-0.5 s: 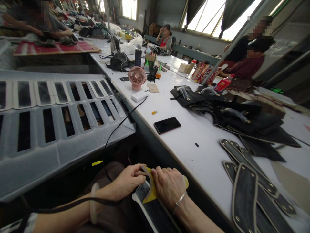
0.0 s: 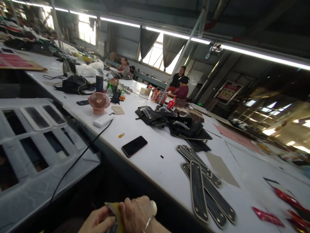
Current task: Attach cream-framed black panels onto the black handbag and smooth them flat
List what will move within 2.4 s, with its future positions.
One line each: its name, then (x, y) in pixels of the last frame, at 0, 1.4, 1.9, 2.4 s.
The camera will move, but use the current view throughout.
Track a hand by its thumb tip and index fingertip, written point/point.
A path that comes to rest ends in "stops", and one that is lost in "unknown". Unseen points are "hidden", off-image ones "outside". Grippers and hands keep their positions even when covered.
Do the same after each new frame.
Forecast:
yellow scraper with a pale handle: (118, 215) outside outside outside
right hand: (120, 204)/(124, 210) outside outside outside

